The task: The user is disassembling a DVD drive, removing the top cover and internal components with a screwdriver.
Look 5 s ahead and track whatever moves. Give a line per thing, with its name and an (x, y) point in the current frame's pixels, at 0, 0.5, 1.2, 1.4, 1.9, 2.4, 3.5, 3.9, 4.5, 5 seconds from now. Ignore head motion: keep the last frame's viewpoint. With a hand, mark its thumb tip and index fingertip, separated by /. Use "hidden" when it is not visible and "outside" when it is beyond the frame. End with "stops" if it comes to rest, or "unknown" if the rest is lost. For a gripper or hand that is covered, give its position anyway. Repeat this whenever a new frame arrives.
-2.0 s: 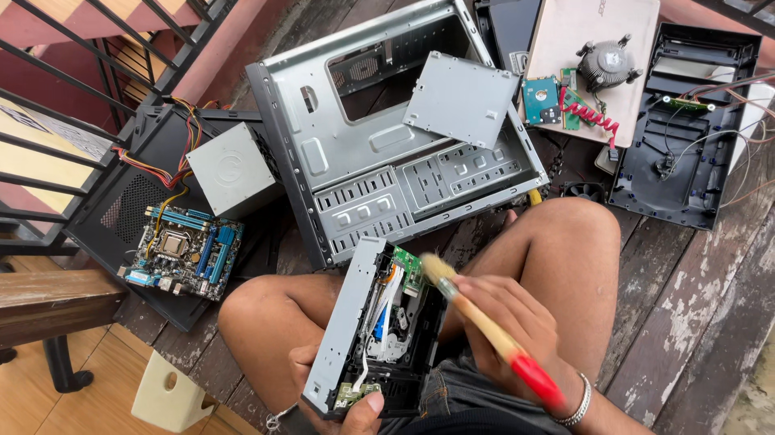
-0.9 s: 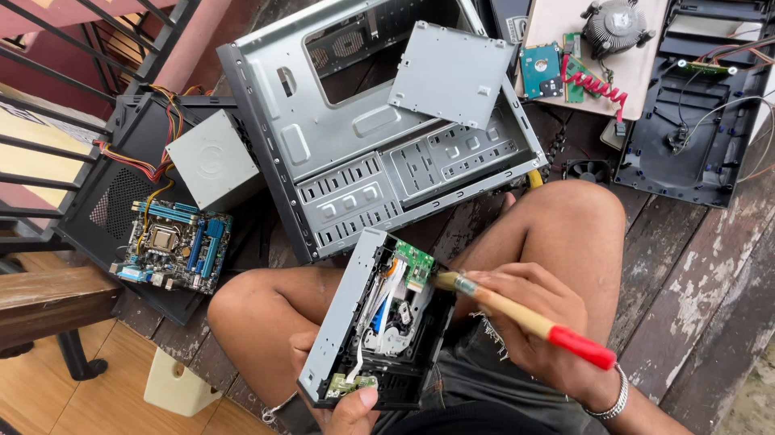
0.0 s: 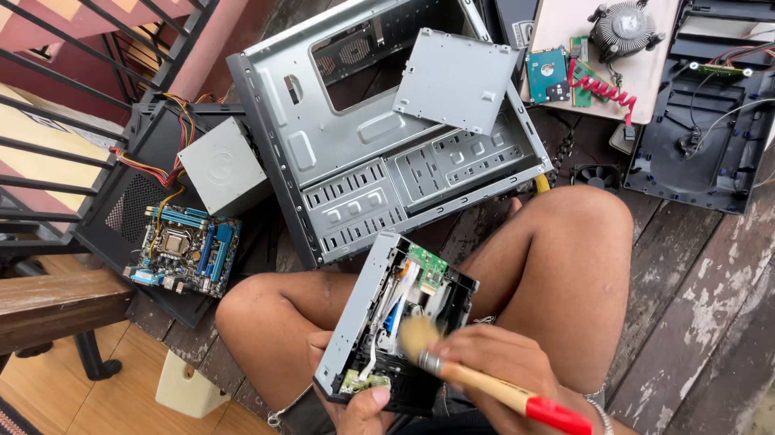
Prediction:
opened DVD drive: (395, 326) (403, 325) (401, 329) (407, 327) (411, 330) (409, 326) (403, 329) (410, 325) (400, 327) (400, 328)
wooden paintbrush with red tip: (494, 384) (569, 292) (515, 351) (503, 367) (506, 369) (500, 370) (513, 336) (500, 347) (517, 327) (517, 324)
left hand: (378, 392)/(344, 347) (401, 392)/(361, 350) (402, 400)/(364, 356) (406, 399)/(374, 355) (410, 402)/(376, 360) (407, 399)/(372, 357) (397, 392)/(362, 348) (404, 384)/(378, 347) (390, 380)/(362, 341) (388, 384)/(361, 345)
right hand: (453, 380)/(440, 356) (514, 290)/(528, 254) (462, 347)/(448, 314) (447, 364)/(436, 337) (447, 368)/(434, 346) (444, 364)/(429, 338) (459, 323)/(451, 292) (450, 347)/(434, 324) (477, 314)/(477, 281) (476, 300)/(477, 276)

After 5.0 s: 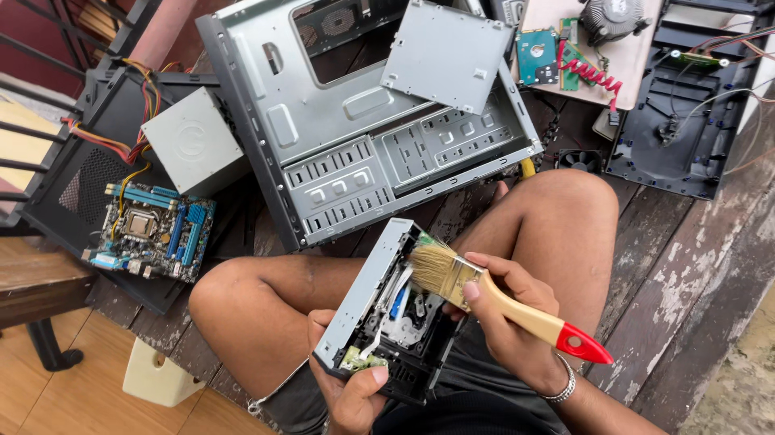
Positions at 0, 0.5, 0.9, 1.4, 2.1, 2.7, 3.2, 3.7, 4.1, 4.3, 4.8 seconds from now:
opened DVD drive: (390, 312) (388, 310) (392, 312) (394, 309) (396, 307) (397, 312) (403, 319) (396, 316) (408, 303) (402, 303) (409, 295)
wooden paintbrush with red tip: (509, 307) (502, 314) (486, 350) (490, 349) (489, 346) (489, 339) (491, 344) (513, 306) (495, 313) (492, 312) (501, 309)
left hand: (379, 369)/(349, 330) (374, 375)/(342, 327) (375, 376)/(343, 330) (370, 371)/(338, 321) (373, 361)/(348, 320) (376, 361)/(352, 320) (370, 363)/(352, 321) (333, 340)/(339, 299) (408, 386)/(363, 302) (377, 390)/(341, 311) (388, 375)/(355, 294)
right hand: (468, 283)/(469, 259) (464, 291)/(465, 265) (441, 344)/(429, 316) (444, 348)/(426, 323) (452, 359)/(428, 344) (443, 350)/(420, 322) (451, 358)/(424, 333) (482, 312)/(446, 291) (475, 313)/(447, 310) (468, 328)/(455, 347) (479, 329)/(470, 354)

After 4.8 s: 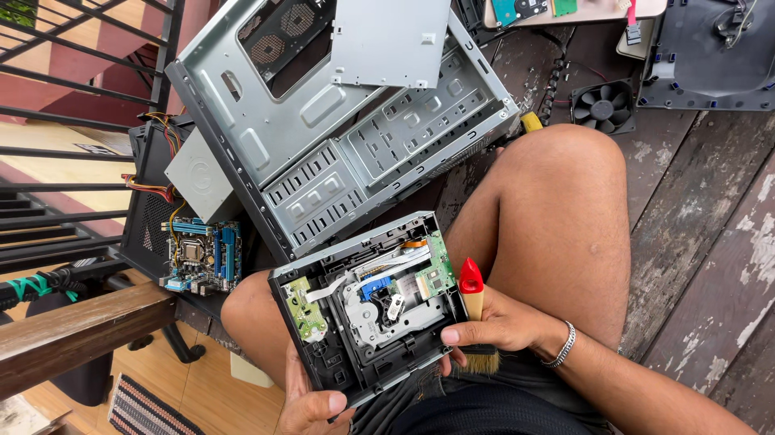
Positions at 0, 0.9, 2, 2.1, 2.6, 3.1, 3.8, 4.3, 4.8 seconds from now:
opened DVD drive: (367, 309) (375, 317) (255, 177) (260, 174) (267, 184) (270, 183) (271, 186) (274, 182) (303, 157)
wooden paintbrush with red tip: (475, 311) (491, 346) (395, 142) (400, 140) (402, 140) (418, 144) (414, 170) (411, 156) (396, 126)
left hand: (336, 398)/(315, 315) (425, 384)/(393, 326) (238, 204)/(191, 180) (237, 208)/(238, 196) (249, 227)/(243, 213) (245, 228)/(249, 209) (258, 215)/(257, 203) (263, 226)/(278, 217) (189, 241)/(172, 205)
right hand: (442, 338)/(445, 360) (475, 387)/(464, 382) (340, 162)/(345, 121) (345, 158)/(349, 118) (349, 161)/(348, 123) (362, 170)/(363, 113) (357, 184)/(365, 129) (358, 174)/(363, 123) (348, 142)/(357, 138)

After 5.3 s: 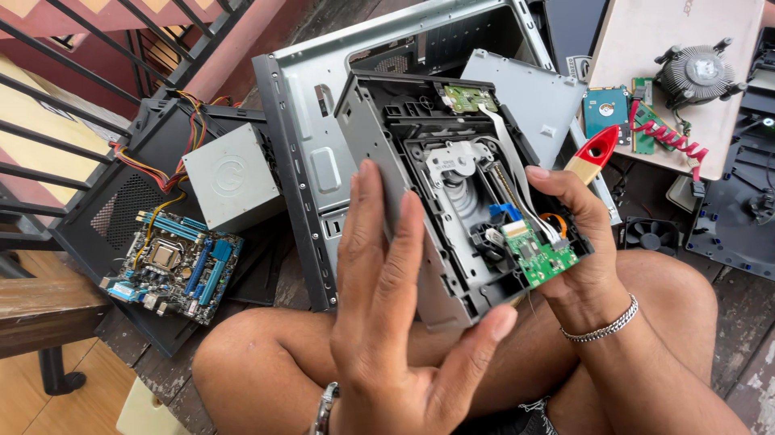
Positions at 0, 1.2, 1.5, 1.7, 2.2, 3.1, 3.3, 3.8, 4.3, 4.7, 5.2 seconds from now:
opened DVD drive: (460, 199) (395, 165) (420, 170) (425, 177) (424, 177) (422, 174) (423, 173) (428, 175) (431, 177) (416, 191) (437, 240)
wooden paintbrush with red tip: (579, 172) (666, 203) (545, 272) (555, 271) (548, 257) (540, 286) (542, 275) (534, 268) (516, 266) (734, 219) (578, 166)
left hand: (501, 305)/(406, 203) (444, 250)/(441, 244) (462, 270)/(415, 206) (465, 272)/(430, 213) (460, 271)/(422, 216) (456, 268)/(415, 219) (455, 268)/(416, 219) (460, 273)/(419, 218) (458, 268)/(420, 217) (419, 284)/(369, 203) (363, 333)/(371, 221)
right hand: (529, 175)/(524, 171) (715, 170)/(610, 144) (477, 255)/(471, 225) (484, 259)/(479, 227) (483, 221)/(494, 208) (476, 246)/(487, 227) (485, 232)/(491, 228) (480, 230)/(487, 224) (478, 235)/(487, 228) (749, 182)/(704, 149) (573, 181)/(541, 171)

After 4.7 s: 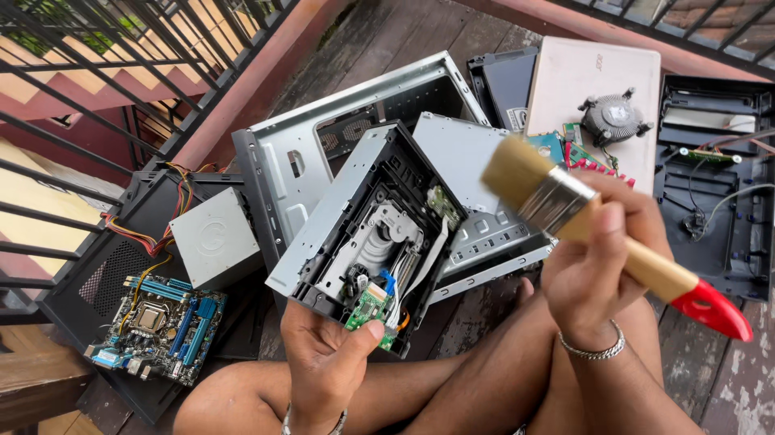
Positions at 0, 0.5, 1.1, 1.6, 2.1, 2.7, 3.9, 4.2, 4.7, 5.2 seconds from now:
opened DVD drive: (369, 238) (394, 279) (418, 279) (411, 276) (442, 244) (316, 291) (365, 310) (366, 300) (368, 293) (304, 273)
wooden paintbrush with red tip: (615, 242) (515, 204) (531, 211) (524, 215) (548, 214) (479, 275) (437, 294) (426, 294) (455, 259) (457, 219)
left hand: (377, 321)/(330, 252) (319, 367)/(325, 268) (349, 327)/(350, 296) (352, 316)/(355, 290) (343, 310)/(306, 250) (237, 267)/(252, 238) (310, 271)/(327, 241) (310, 259)/(324, 233) (303, 249)/(319, 243) (226, 253)/(254, 233)
right hand: (614, 212)/(588, 188) (512, 217)/(486, 211) (513, 249)/(475, 206) (497, 257)/(468, 208) (521, 235)/(495, 204) (430, 263)/(417, 243) (384, 281)/(381, 270) (378, 279)/(378, 273) (398, 248)/(403, 234) (443, 182)/(429, 196)

